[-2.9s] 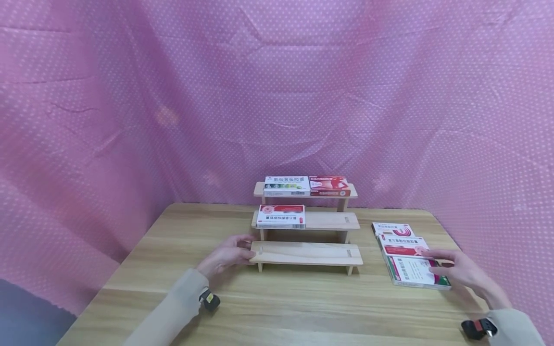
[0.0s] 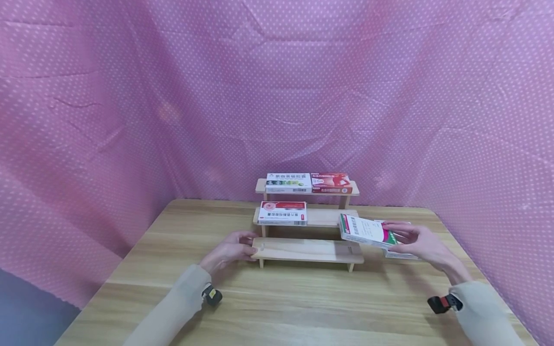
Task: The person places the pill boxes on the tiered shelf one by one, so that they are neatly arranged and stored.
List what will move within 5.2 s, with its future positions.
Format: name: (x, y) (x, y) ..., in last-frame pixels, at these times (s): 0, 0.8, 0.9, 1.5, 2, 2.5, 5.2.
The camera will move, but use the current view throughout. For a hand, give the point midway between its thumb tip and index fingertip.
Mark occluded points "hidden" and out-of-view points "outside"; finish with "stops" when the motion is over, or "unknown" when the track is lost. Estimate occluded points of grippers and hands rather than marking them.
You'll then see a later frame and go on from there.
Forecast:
white, green and magenta pill box: (368, 232) (344, 218) (342, 217) (334, 216) stops
right hand: (380, 235) (359, 222) (356, 220) (347, 218) (346, 217) (346, 216) (409, 256)

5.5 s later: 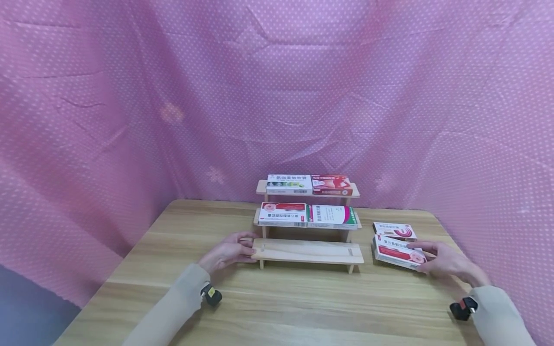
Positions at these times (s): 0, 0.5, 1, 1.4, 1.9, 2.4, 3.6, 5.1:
white and red pill box: (400, 252) (388, 255) (376, 259) (359, 256) (348, 253) (338, 254) (302, 248) (281, 247)

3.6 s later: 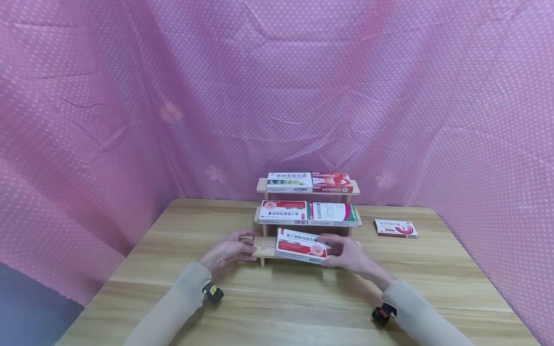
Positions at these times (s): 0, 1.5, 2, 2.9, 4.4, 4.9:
white and red pill box: (303, 246) (282, 245) stops
right hand: (314, 249) (296, 246) (296, 247) (317, 247) (369, 238) (387, 229)

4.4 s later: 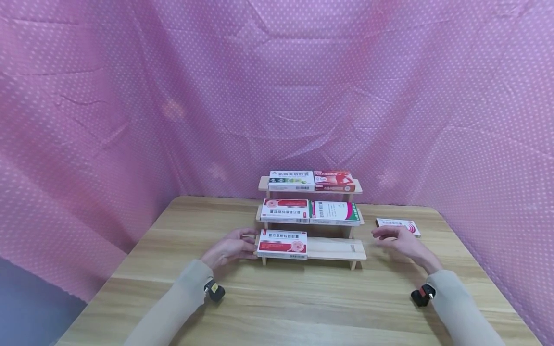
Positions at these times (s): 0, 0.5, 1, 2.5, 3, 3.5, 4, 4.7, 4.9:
small white pill box with pink arc: (398, 226) (398, 226) (395, 228) (385, 236) (386, 244) (378, 249) (364, 246) (346, 243) (342, 244)
right hand: (371, 237) (389, 228) (391, 236) (390, 243) (394, 250) (387, 254) (374, 252) (353, 248) (349, 249)

